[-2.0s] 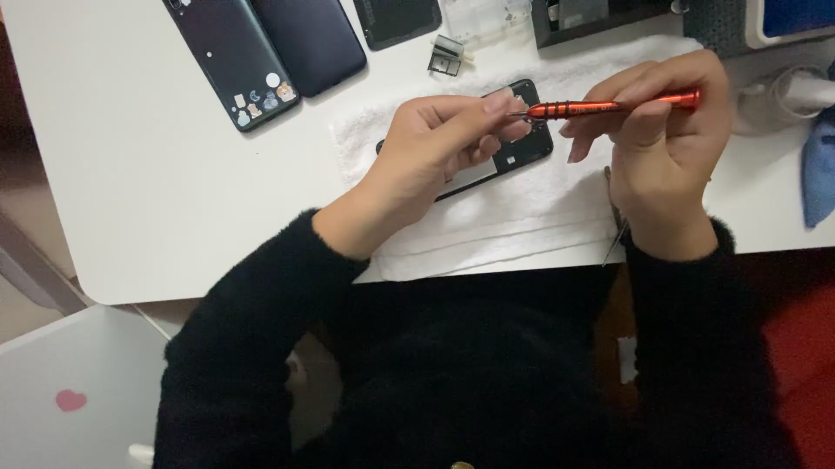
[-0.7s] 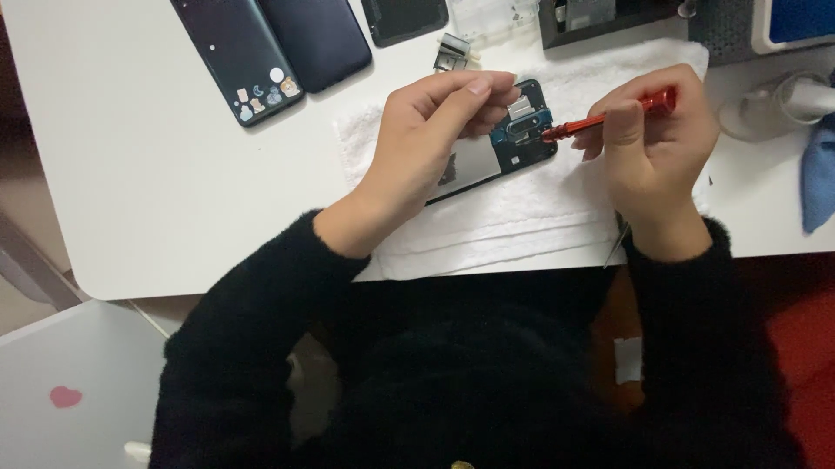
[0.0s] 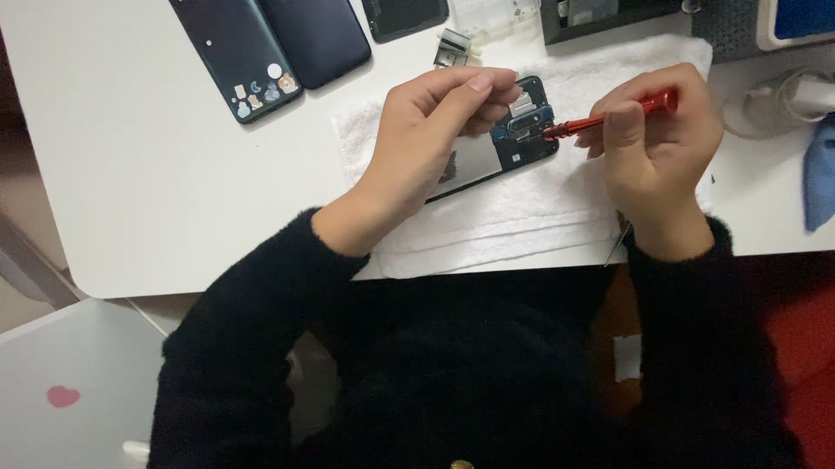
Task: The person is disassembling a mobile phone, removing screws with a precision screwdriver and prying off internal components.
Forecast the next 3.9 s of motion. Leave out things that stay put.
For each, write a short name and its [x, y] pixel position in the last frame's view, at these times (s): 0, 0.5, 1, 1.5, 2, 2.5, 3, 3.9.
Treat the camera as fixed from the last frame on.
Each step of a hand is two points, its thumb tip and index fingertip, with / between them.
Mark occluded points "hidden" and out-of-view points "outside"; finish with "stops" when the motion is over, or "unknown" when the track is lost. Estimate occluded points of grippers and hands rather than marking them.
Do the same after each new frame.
red precision screwdriver: [603, 119] [596, 121] [569, 107] hidden hidden hidden hidden hidden
opened phone with exposed internals: [474, 150] [474, 150] [470, 140] [463, 144] [459, 167] stops
left hand: [486, 81]/[512, 78] [485, 81]/[514, 78] [540, 123]/[539, 131] [544, 126]/[544, 131] [542, 148]/[527, 152] [535, 138]/[553, 135] [530, 153]/[535, 151] [538, 155]/[555, 138]
right hand: [619, 105]/[619, 98] [615, 106]/[610, 105] [530, 97]/[596, 129] [522, 93]/[588, 107] [550, 128]/[543, 97] [580, 116]/[571, 123] [566, 121]/[575, 132] [565, 129]/[571, 134]

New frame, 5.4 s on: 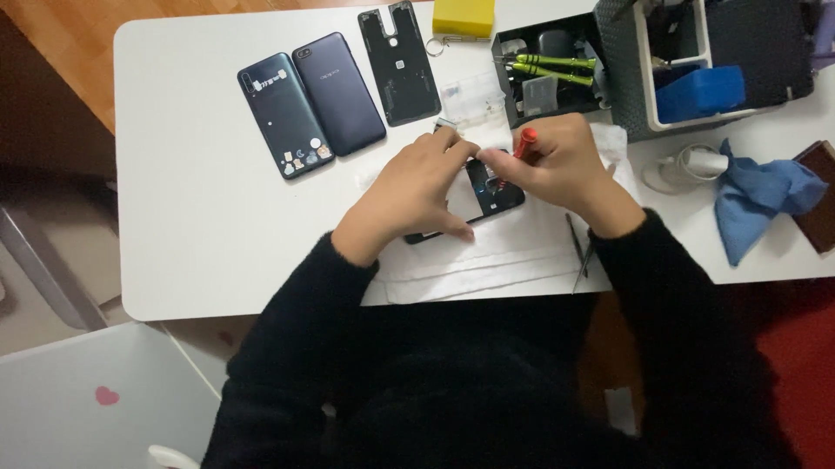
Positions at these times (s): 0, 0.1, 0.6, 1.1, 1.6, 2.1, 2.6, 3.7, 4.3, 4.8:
red precision screwdriver: [519, 152] [517, 149] [550, 97] [549, 114] [553, 112] [540, 116] [545, 113] [553, 167] stops
left hand: [469, 243]/[475, 155] [470, 239]/[475, 154] [479, 217]/[480, 155] [490, 236]/[480, 165] [494, 239]/[502, 153] [495, 240]/[497, 171] [495, 229]/[492, 167] [491, 219]/[494, 161] [494, 220]/[495, 160] [491, 220]/[497, 188]
right hand: [483, 151]/[519, 172] [480, 142]/[514, 169] [545, 76]/[541, 92] [536, 95]/[539, 112] [538, 96]/[543, 115] [523, 104]/[531, 118] [535, 98]/[537, 111] [545, 156]/[546, 164] stops

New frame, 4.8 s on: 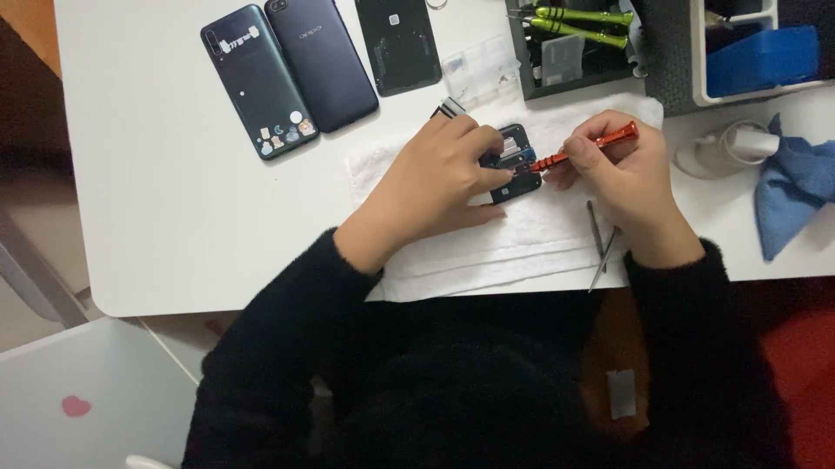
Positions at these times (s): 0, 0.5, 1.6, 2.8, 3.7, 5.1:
red precision screwdriver: [577, 151] [581, 153] [540, 152] hidden hidden hidden
opened phone with exposed internals: [471, 181] [474, 180] [462, 176] [462, 187] [468, 214] [470, 192]
left hand: [498, 212]/[507, 176] [495, 205]/[496, 178] [519, 180]/[512, 172] [535, 202]/[523, 178] [522, 187]/[526, 200] [538, 178]/[538, 182]
right hand: [564, 138]/[567, 150] [570, 136]/[568, 150] [503, 141]/[538, 166] [531, 170]/[517, 146] [545, 171]/[546, 179] [550, 156]/[549, 156]

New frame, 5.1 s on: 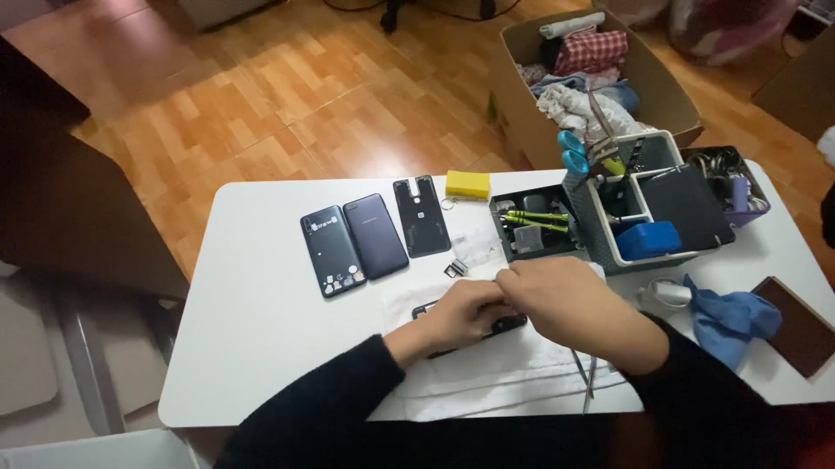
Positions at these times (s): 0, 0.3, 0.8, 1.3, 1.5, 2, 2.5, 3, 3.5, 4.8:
left hand: [514, 310]/[514, 312] [507, 303]/[502, 304] [510, 313]/[510, 313] [510, 310]/[510, 305] [501, 301]/[510, 300] [500, 304]/[508, 302] [491, 325]/[495, 315] [486, 330]/[494, 323] [488, 324]/[487, 322] [488, 321]/[495, 308]
right hand: [519, 295]/[519, 295] [511, 297]/[511, 295] [515, 295]/[518, 301] [519, 303]/[531, 307] [516, 289]/[513, 286] [514, 296]/[511, 292] [505, 276]/[504, 288] [506, 274]/[503, 288] [525, 258]/[518, 267] [509, 258]/[508, 243]

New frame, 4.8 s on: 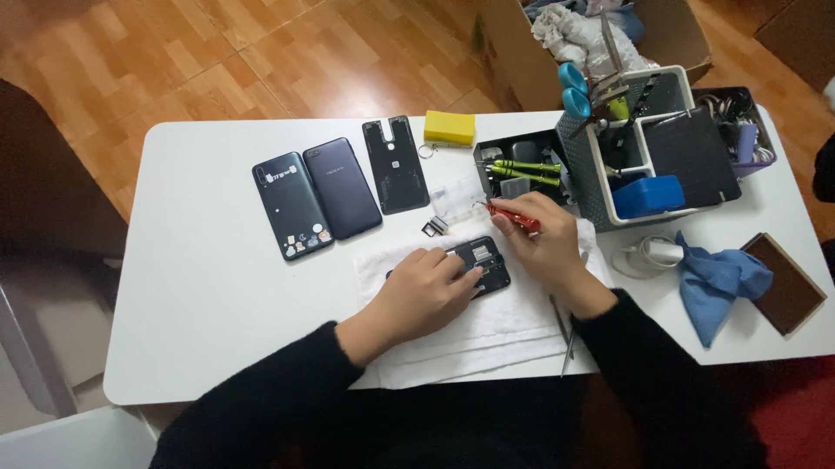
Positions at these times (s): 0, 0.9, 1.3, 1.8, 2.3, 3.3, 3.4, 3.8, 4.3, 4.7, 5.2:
red precision screwdriver: [511, 216] [516, 214] [527, 211] [521, 217] [502, 225] [499, 230] [499, 230] [500, 230] [502, 230] [500, 233] [488, 259]
left hand: [469, 287]/[477, 272] [469, 287]/[477, 270] [465, 287]/[462, 281] [466, 283]/[456, 283] [466, 283]/[455, 285] [467, 284]/[457, 283] [466, 283]/[455, 282] [462, 277]/[454, 274] [462, 275]/[452, 273] [462, 273]/[450, 275] [464, 265]/[466, 257]
right hand: [495, 216]/[493, 199] [499, 211]/[496, 200] [513, 210]/[508, 209] [512, 210]/[504, 223] [492, 224]/[486, 235] [488, 231]/[486, 237] [489, 231]/[486, 239] [488, 231]/[486, 238] [490, 230]/[488, 236] [485, 234]/[485, 239] [463, 256]/[482, 265]

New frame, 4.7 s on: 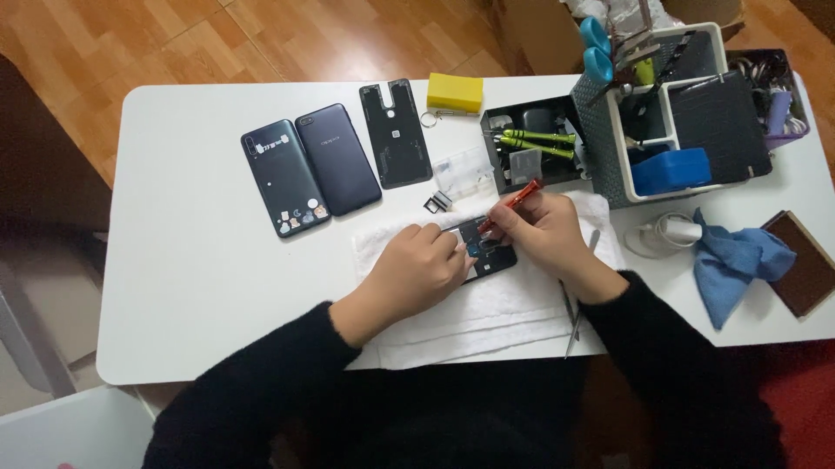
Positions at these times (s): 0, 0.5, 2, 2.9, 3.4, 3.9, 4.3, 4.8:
red precision screwdriver: [508, 208] [494, 237] hidden hidden hidden [530, 163] [516, 171] [529, 165]
left hand: [467, 252]/[454, 253] [469, 243]/[471, 234] [462, 232]/[471, 237] [478, 239]/[476, 234] [467, 235]/[477, 234] [481, 288]/[462, 231] [481, 292]/[459, 236] [464, 299]/[456, 236]
right hand: [492, 210]/[491, 215] [468, 234]/[488, 244] [478, 218]/[479, 227] [491, 222]/[488, 218] [478, 228]/[481, 223] [532, 152]/[534, 159] [512, 163]/[520, 169] [538, 148]/[538, 158]

